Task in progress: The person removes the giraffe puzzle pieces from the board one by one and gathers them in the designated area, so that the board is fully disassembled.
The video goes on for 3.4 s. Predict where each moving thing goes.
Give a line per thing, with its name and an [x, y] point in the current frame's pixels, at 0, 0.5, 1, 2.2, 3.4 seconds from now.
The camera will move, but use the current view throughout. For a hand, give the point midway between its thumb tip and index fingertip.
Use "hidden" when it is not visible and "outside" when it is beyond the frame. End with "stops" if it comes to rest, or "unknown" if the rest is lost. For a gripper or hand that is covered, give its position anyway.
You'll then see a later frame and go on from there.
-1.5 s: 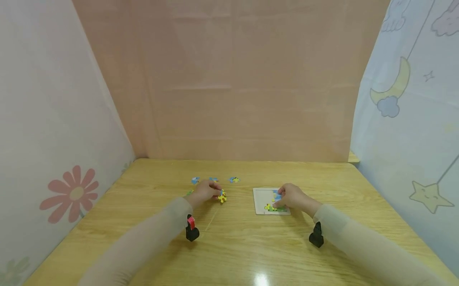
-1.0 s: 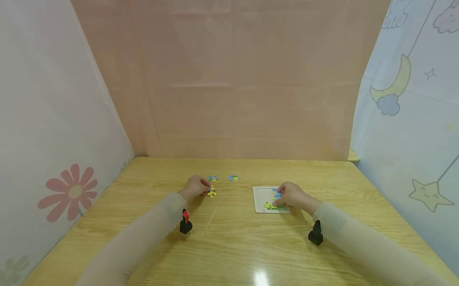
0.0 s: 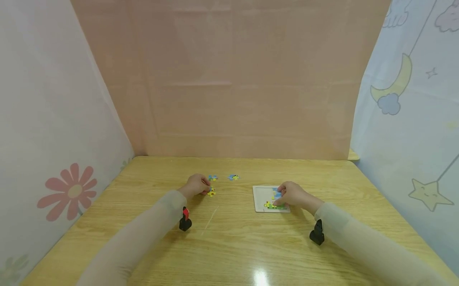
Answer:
left hand: [212, 189] [224, 190] [259, 204] [274, 210] [273, 204]

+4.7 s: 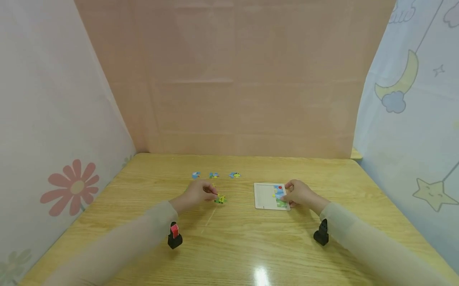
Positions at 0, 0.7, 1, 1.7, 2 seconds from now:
yellow and green giraffe puzzle piece: [219, 199] [190, 205] [186, 207] stops
left hand: [219, 198] [188, 205] [184, 207] [185, 201] [197, 194]

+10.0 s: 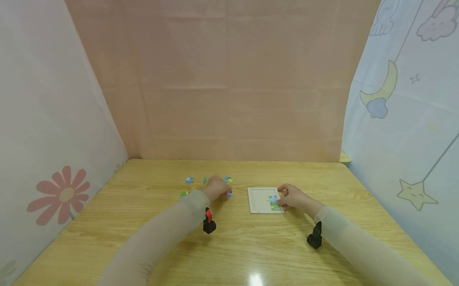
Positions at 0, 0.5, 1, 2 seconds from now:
left hand: [232, 193] [266, 200] [271, 201] [275, 198]

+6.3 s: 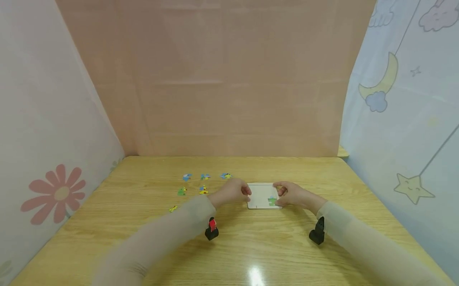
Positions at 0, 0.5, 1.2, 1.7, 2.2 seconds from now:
left hand: [253, 201] [269, 203] [275, 205] stops

